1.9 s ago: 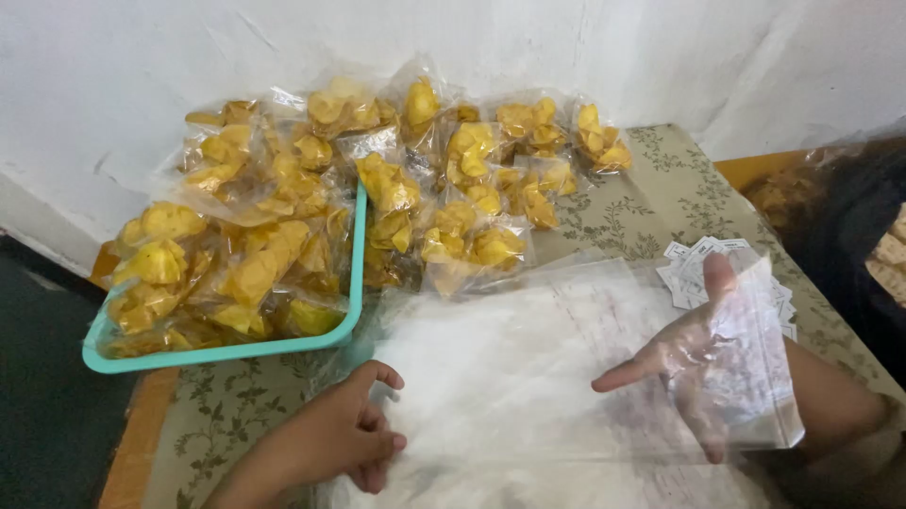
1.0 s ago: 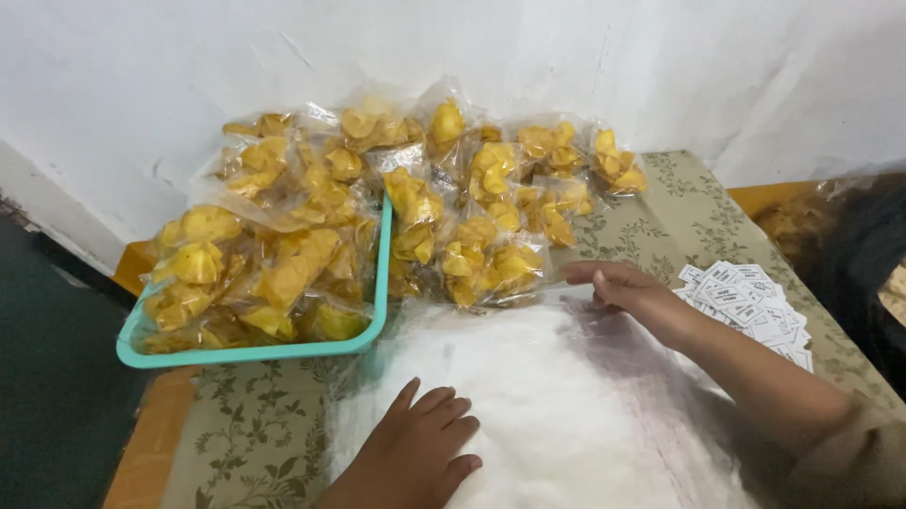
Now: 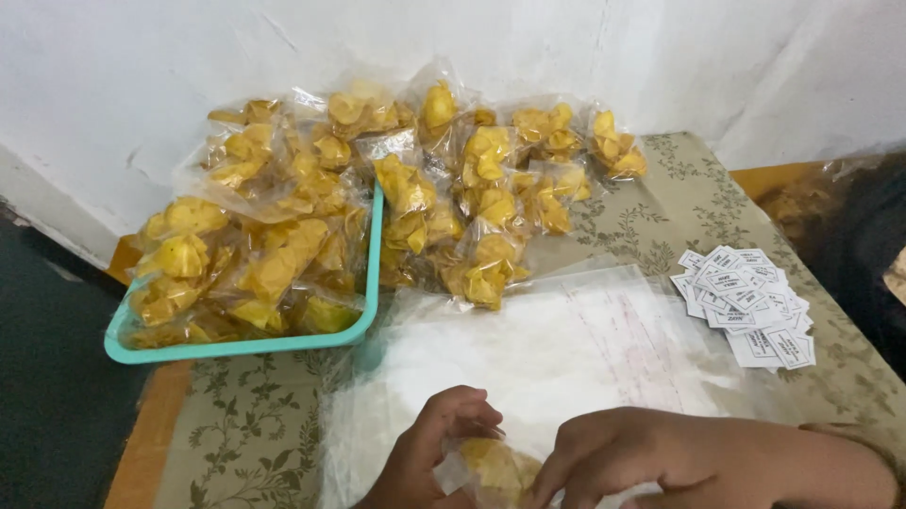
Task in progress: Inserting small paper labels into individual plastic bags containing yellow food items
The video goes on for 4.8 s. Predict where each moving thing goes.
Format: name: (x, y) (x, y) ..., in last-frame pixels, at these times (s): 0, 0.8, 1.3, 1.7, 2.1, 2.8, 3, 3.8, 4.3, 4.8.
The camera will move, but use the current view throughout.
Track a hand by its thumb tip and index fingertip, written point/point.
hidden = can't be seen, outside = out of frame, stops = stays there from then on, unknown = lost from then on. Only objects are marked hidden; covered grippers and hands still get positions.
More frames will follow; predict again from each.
small bag of yellow chips: (495, 469) (487, 428) (482, 393) (471, 380) (455, 377) (453, 382) (454, 384) (456, 384) stops
small white paper label: hidden hidden hidden hidden hidden (696, 242) (686, 237) (623, 256) (581, 328) (541, 346)
left hand: (488, 491)/(483, 402) (493, 445)/(478, 397) (469, 410)/(456, 379) (455, 399)/(432, 382) (438, 387)/(420, 370) (437, 389)/(432, 361) (438, 390)/(434, 362) (437, 390)/(435, 362) (438, 392)/(436, 366) (446, 401)/(442, 367)
right hand: outside (611, 371)/(606, 312) (627, 308)/(630, 303) (635, 300)/(633, 292) (679, 239)/(687, 233) (700, 243)/(689, 247) (701, 214)/(691, 214) (635, 251)/(622, 241) (636, 260)/(575, 315) (583, 335)/(544, 324)

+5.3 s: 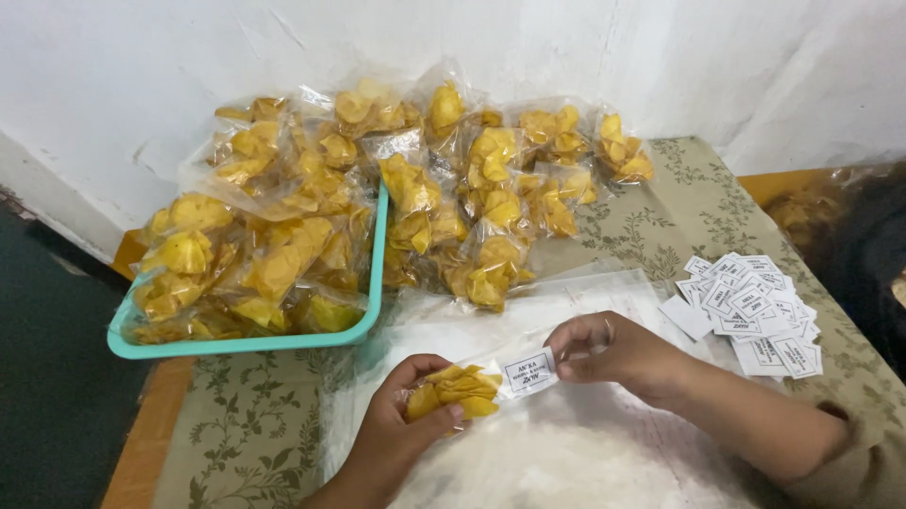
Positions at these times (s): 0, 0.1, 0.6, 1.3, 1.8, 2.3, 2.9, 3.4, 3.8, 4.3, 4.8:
small bag of yellow chips: (462, 389) (461, 390) (455, 388) (464, 397) (466, 401) (470, 397) (522, 462) (499, 471) (514, 483) (600, 331) (780, 371)
small white paper label: (528, 372) (526, 375) (512, 376) (513, 388) (507, 398) (502, 390) (529, 449) (509, 463) (524, 495) (645, 324) (775, 345)
left hand: (462, 408)/(452, 371) (463, 408)/(452, 374) (462, 403)/(448, 372) (469, 410)/(462, 381) (475, 421)/(467, 386) (472, 421)/(463, 379) (480, 476)/(497, 416) (487, 451)/(470, 448) (514, 503)/(502, 489) (476, 438)/(475, 426) (457, 410)/(461, 408)
right hand: (559, 374)/(552, 359) (551, 368)/(549, 359) (548, 382)/(535, 365) (539, 379)/(522, 373) (534, 390)/(541, 383) (586, 321)/(575, 312) (558, 398)/(554, 407) (556, 362)/(558, 420) (538, 482)/(512, 416) (680, 300)/(661, 290) (773, 308)/(794, 324)

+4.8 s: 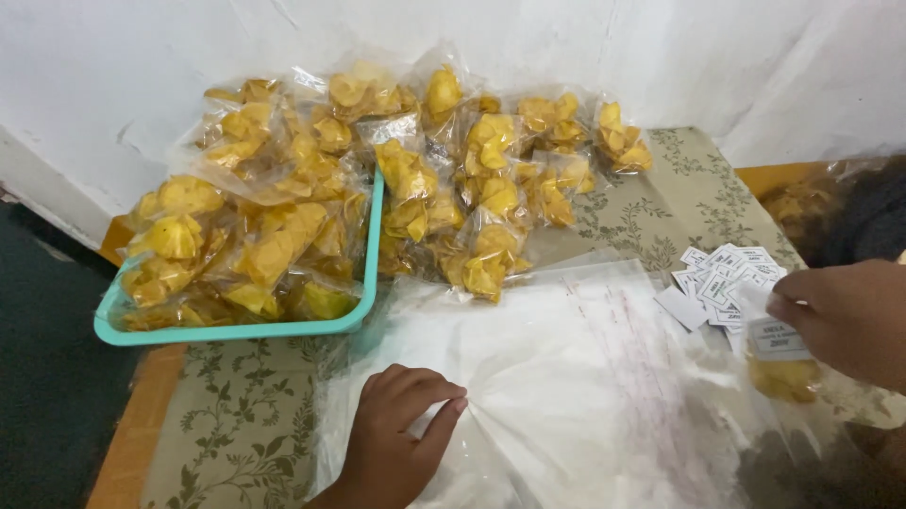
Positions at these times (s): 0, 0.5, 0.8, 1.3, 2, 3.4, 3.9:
large clear plastic bag: (552, 389) (548, 380) (554, 371) (552, 363) (548, 396) (566, 378) (591, 377)
small bag of yellow chips: (781, 365) (691, 361) (659, 290) (681, 240) (601, 344) (638, 275) (677, 383)
small white paper label: (777, 339) (700, 335) (698, 269) (736, 222) (625, 310) (691, 260) hidden
left hand: (459, 403)/(463, 401) (435, 385)/(436, 377) (448, 391)/(451, 382) (449, 390)/(452, 379) (440, 395)/(460, 372) (559, 399)/(530, 401) (597, 441)/(544, 420)
right hand: (776, 302)/(796, 319) (693, 307)/(726, 340) (729, 236)/(723, 277) (774, 196)/(743, 205) (626, 279)/(613, 298) (711, 225)/(701, 234) (749, 316)/(733, 311)

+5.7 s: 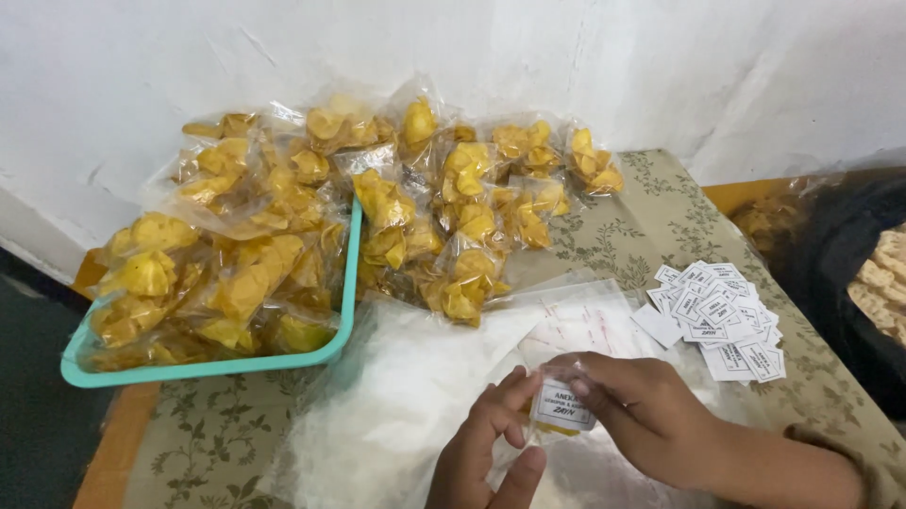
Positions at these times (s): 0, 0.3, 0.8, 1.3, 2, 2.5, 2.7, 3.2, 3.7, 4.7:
large clear plastic bag: (488, 410) (474, 410) (501, 403) (518, 372) (541, 397) (548, 407) (533, 416) stops
small bag of yellow chips: (555, 413) (523, 423) (479, 438) (512, 385) (505, 353) (518, 372) (486, 452) (471, 411) (478, 401) (456, 393)
small white paper label: (563, 403) (545, 413) (517, 427) (568, 378) (542, 361) (561, 365) (528, 439) (510, 409) (521, 401) (484, 390)
left hand: (536, 444)/(515, 451) (554, 467)/(533, 470) (576, 439)/(585, 421) outside/(582, 451) (440, 341)/(441, 324) (457, 432)/(482, 387) (459, 413)/(463, 390) (465, 418)/(477, 390) (446, 413)/(425, 389) (460, 446)/(455, 383)
right hand: (575, 392)/(541, 376) (547, 494)/(522, 479) (536, 405)/(502, 407) (594, 342)/(522, 322) (556, 359)/(528, 368) (574, 338)/(554, 332) (533, 372)/(519, 388) (529, 405)/(504, 396) (518, 402)/(497, 371) (506, 414)/(479, 380)

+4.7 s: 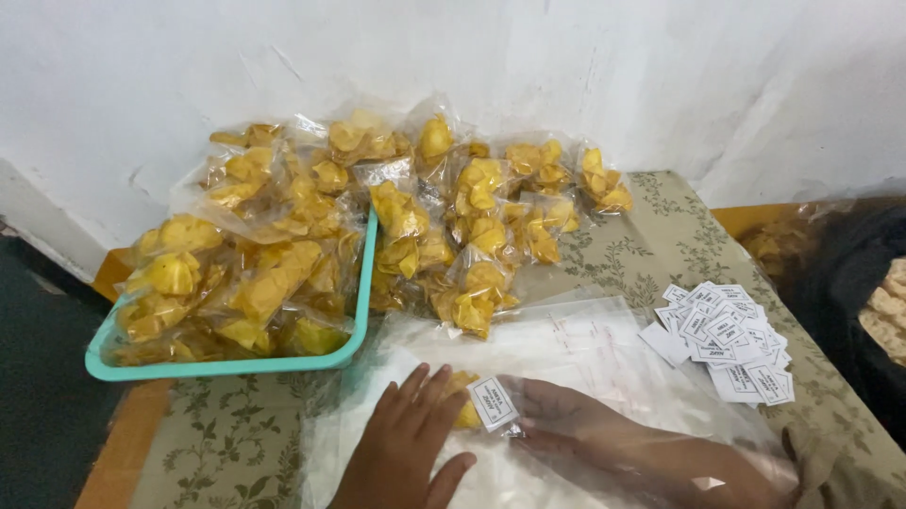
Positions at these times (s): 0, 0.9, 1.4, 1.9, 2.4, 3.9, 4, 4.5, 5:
small bag of yellow chips: (467, 402) (487, 395) stops
small bag of yellow chips: (478, 297) (478, 297) (478, 297) (478, 297) (492, 292) (516, 442) (499, 415) (485, 372) (484, 397)
small white paper label: (664, 344) (664, 344) (664, 344) (647, 292) (651, 263) (757, 389) (753, 381) (705, 382) (696, 332)
left hand: (469, 457)/(465, 393) (474, 474)/(483, 401) (490, 484)/(487, 403) (487, 464)/(482, 387) (494, 310)/(461, 287) (477, 477)/(515, 412) (478, 445)/(497, 389) (466, 379)/(477, 348) (464, 394)/(464, 388)

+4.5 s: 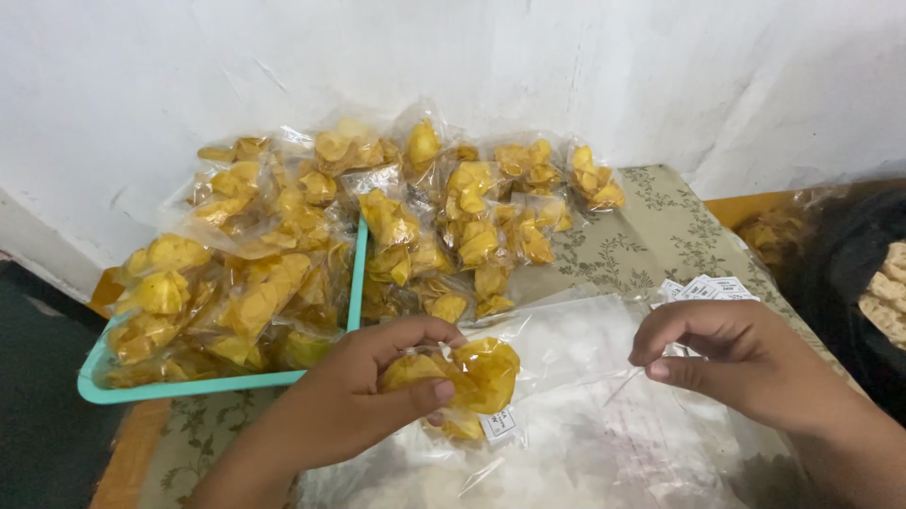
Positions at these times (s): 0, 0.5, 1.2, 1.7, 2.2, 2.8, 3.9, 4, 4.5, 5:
small bag of yellow chips: (464, 376) (464, 405) (442, 388) (448, 393) (459, 415) (462, 415) (448, 380) (447, 384) (554, 464) (512, 453)
small white paper label: (626, 383) (621, 362) (630, 275) (574, 309) (511, 391) (490, 378) (459, 370) (463, 368) (565, 472) (523, 449)
left hand: (451, 383)/(463, 351) (451, 397)/(453, 391) (419, 388)/(425, 372) (431, 397)/(434, 382) (459, 424)/(462, 404) (461, 420)/(463, 405) (437, 389)/(440, 361) (440, 398)/(442, 361) (518, 484)/(529, 449) (485, 442)/(487, 394)
right hand: (648, 370)/(650, 372) (656, 355)/(655, 351) (665, 288)/(663, 276) (680, 310)/(617, 313) (651, 423)/(544, 406) (603, 456)/(516, 390) (635, 329)/(649, 286) (607, 380)/(626, 328) (594, 421)/(557, 388) (579, 419)/(520, 391)

